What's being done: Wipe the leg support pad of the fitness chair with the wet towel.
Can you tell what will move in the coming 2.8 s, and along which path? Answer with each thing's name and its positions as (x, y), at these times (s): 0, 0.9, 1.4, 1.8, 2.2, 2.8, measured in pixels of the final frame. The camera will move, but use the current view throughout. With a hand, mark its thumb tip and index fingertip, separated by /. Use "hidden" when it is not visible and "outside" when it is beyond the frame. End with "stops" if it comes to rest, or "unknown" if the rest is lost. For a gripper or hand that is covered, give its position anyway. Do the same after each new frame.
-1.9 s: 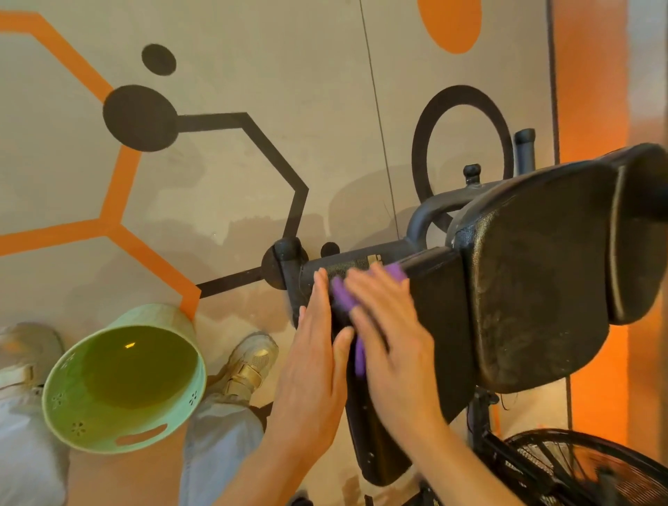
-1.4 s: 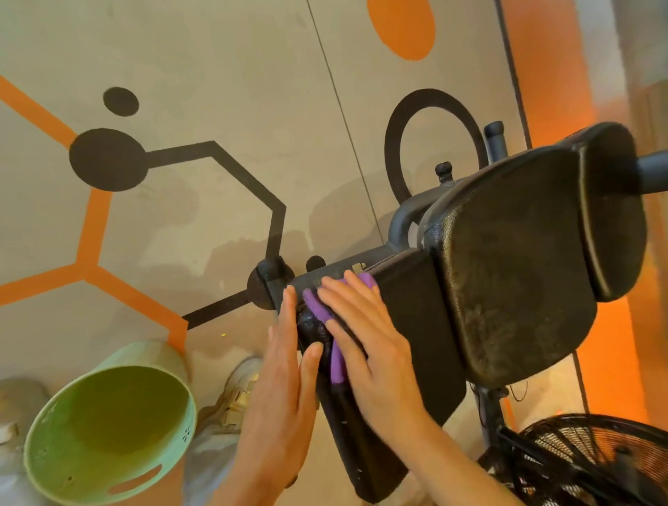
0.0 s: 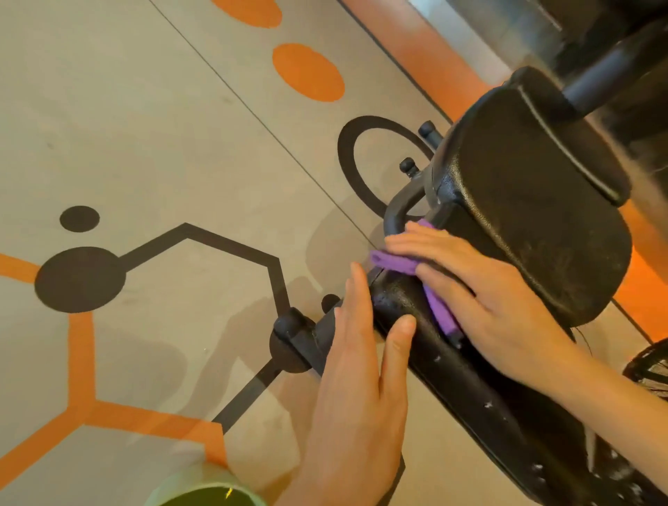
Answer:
purple towel with black trim: (423, 276) (448, 308) (472, 368) (502, 410) (499, 418) (545, 472)
left hand: (426, 323)/(373, 249) (377, 313)/(396, 242) (399, 352)/(409, 258) (414, 362)/(449, 303) (415, 359)/(448, 305) (408, 365)/(452, 305)
right hand: (418, 270)/(384, 242) (385, 355)/(370, 303) (444, 416)/(433, 358) (487, 451)/(481, 395) (485, 463)/(477, 395) (524, 498)/(518, 444)

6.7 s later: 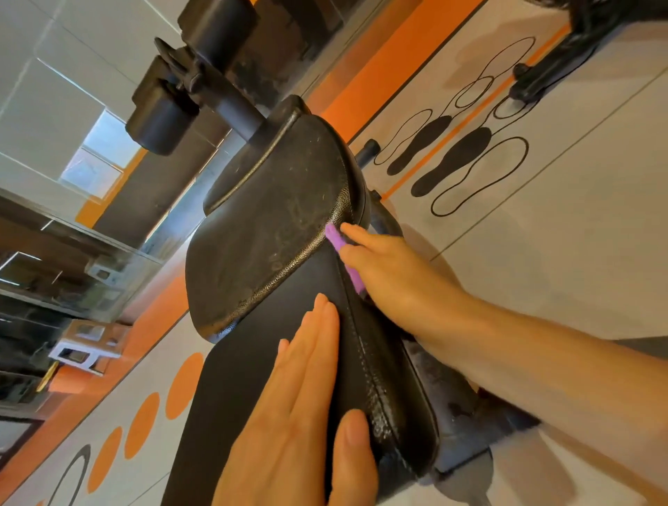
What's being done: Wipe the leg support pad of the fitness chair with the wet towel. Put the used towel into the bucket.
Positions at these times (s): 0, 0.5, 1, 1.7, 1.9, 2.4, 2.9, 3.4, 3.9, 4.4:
purple towel with black trim: (347, 259) (422, 449) outside hidden hidden hidden hidden hidden outside outside
right hand: (350, 237)/(328, 232) (389, 390)/(365, 325) outside/(377, 463) unknown

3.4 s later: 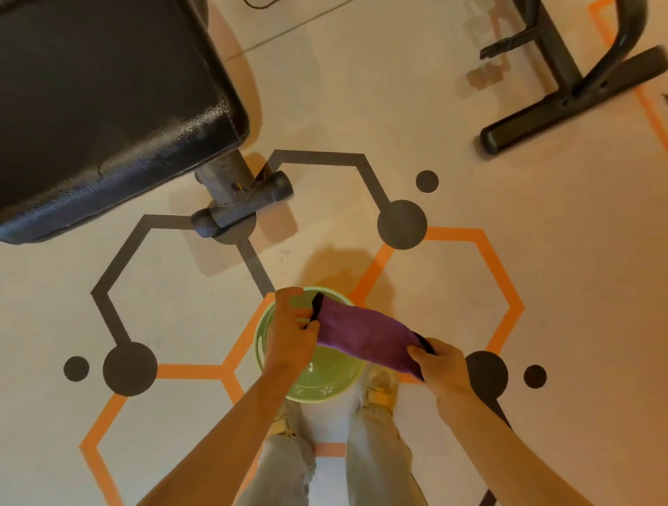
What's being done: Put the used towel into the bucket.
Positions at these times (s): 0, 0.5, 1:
purple towel with black trim: (368, 336) (359, 327) (351, 321)
left hand: (309, 326)/(306, 293) (310, 317)/(328, 305) (323, 317)/(329, 300)
right hand: (413, 350)/(408, 343) (399, 345)/(397, 342) (392, 342)/(405, 323)

